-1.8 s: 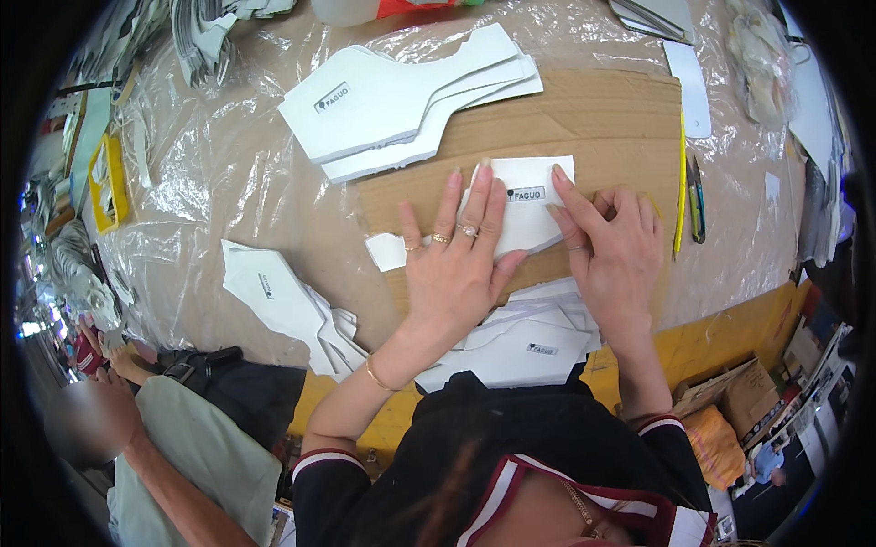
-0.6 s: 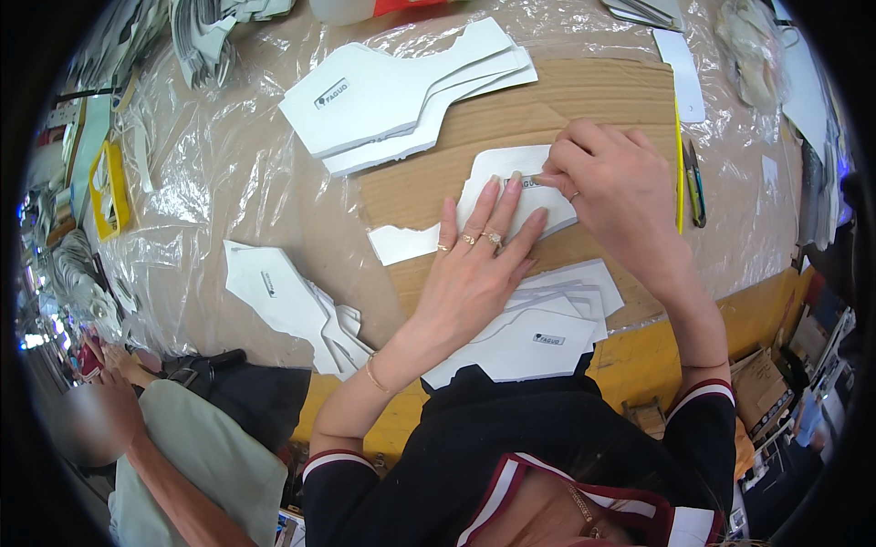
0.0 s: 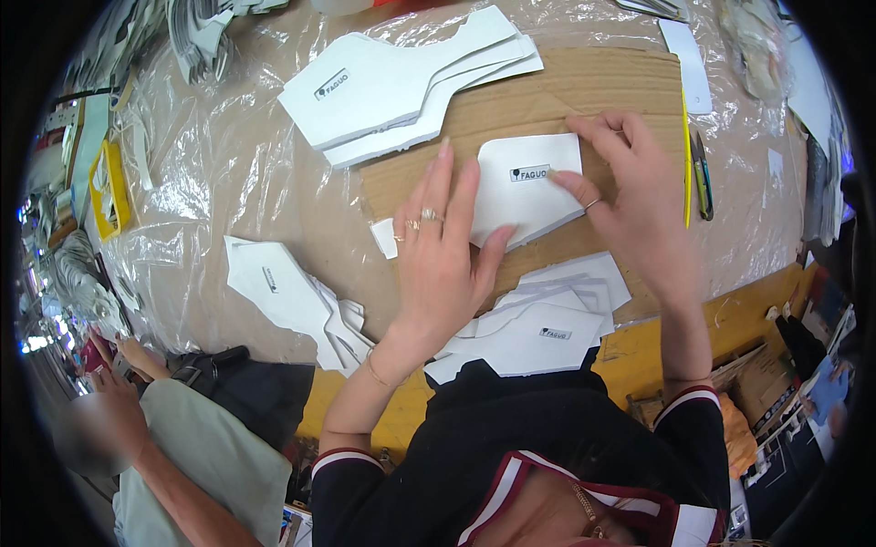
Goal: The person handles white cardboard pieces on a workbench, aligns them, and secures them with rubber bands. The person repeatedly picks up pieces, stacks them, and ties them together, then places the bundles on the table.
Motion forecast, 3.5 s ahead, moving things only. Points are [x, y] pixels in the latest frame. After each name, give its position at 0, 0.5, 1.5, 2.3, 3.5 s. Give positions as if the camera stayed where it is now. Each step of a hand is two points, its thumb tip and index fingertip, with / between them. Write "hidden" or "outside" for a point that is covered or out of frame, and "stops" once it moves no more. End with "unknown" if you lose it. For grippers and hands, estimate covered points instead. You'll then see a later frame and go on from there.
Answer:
white shoe panel with FAGUO label: [517, 191] [527, 274] [538, 299] [546, 274] [522, 189]
left hand: [510, 233]/[474, 161] [507, 250]/[503, 180] [533, 274]/[525, 207] [538, 272]/[540, 195] [562, 243]/[564, 221]
right hand: [569, 171]/[580, 126] [583, 218]/[602, 166] [600, 250]/[620, 201] [601, 231]/[622, 196] [591, 231]/[611, 168]

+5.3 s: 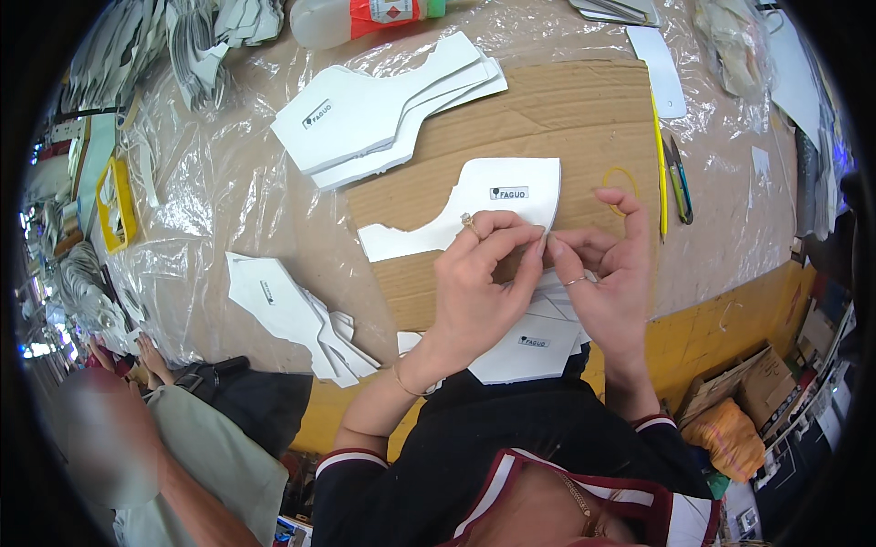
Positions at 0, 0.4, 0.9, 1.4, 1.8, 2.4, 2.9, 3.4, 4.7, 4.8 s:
white shoe panel with FAGUO label: [494, 204] [493, 198] [492, 197] [491, 196] [504, 197] [499, 194] [457, 191] [477, 202] [512, 214] [511, 214]
left hand: [533, 247]/[534, 234] [532, 244]/[535, 230] [533, 238]/[536, 226] [532, 238]/[538, 221] [483, 197]/[490, 189] [482, 205]/[472, 184] [416, 185]/[432, 190] [465, 220]/[449, 215] [503, 260]/[520, 225] [505, 260]/[522, 225]
right hand: [555, 247]/[592, 193] [556, 243]/[604, 180] [551, 240]/[598, 213] [552, 237]/[599, 218] [559, 219]/[605, 198] [518, 203]/[546, 146] [525, 208]/[546, 178] [536, 216]/[534, 195] [558, 263]/[548, 248] [557, 261]/[548, 249]

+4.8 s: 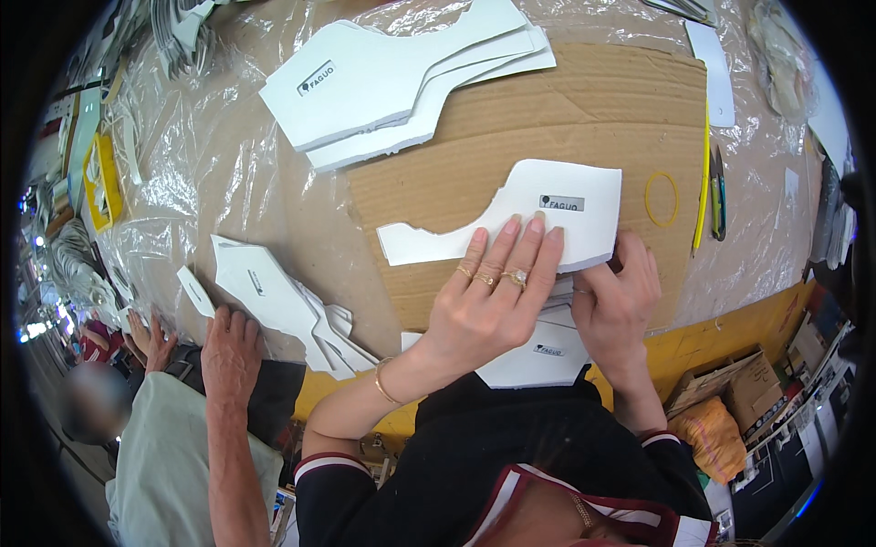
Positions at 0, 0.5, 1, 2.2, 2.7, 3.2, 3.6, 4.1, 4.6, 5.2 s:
left hand: [526, 266]/[549, 229] [528, 267]/[548, 233] [528, 269]/[549, 234] [549, 277]/[544, 226] [534, 240]/[515, 186] [529, 241]/[514, 186] [527, 238]/[540, 176] [506, 238]/[534, 198] [494, 257]/[540, 212] [512, 259]/[544, 222]
right hand: [580, 269]/[574, 256] [589, 263]/[591, 243] [609, 250]/[615, 212] [604, 248]/[594, 214] [607, 251]/[592, 213] [561, 265]/[585, 196] [554, 232]/[575, 164] [546, 261]/[558, 219] [578, 256]/[578, 225] [561, 198]/[587, 163]

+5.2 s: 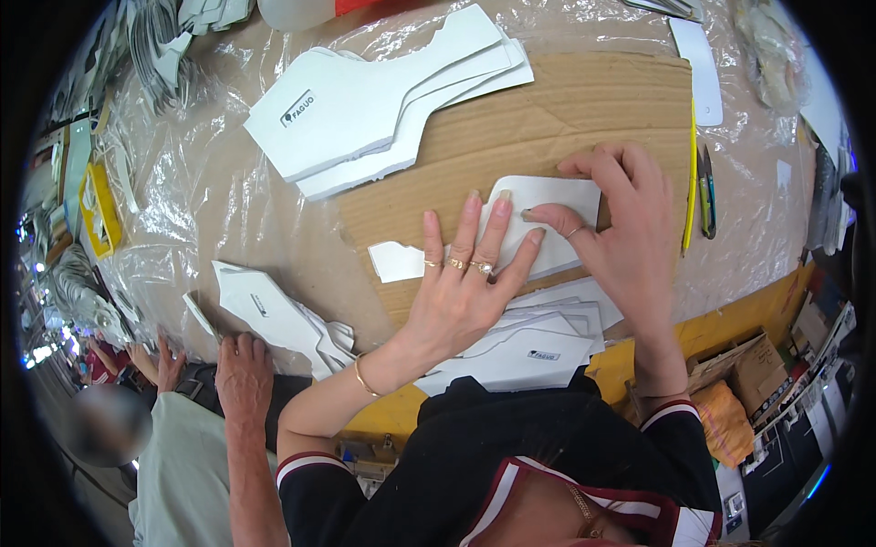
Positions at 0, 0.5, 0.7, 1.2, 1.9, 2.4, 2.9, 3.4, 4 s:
white shoe panel with FAGUO label: [531, 228] [526, 231] [526, 229] [525, 249] [267, 312] [271, 306] [270, 305] [267, 317] [267, 317]
left hand: [504, 268]/[532, 231] [503, 265]/[532, 227] [503, 260]/[534, 222] [512, 257]/[521, 213] [306, 328]/[257, 323] [346, 298]/[310, 281] [351, 305]/[318, 281] [390, 331]/[366, 314] [515, 322]/[510, 299]
right hand: [547, 210]/[572, 173] [532, 203]/[565, 162] [530, 199]/[562, 160] [558, 199]/[576, 172] [589, 220]/[588, 175] [618, 236]/[623, 202] [608, 232]/[613, 198] [632, 266]/[635, 244] [578, 331]/[599, 317]

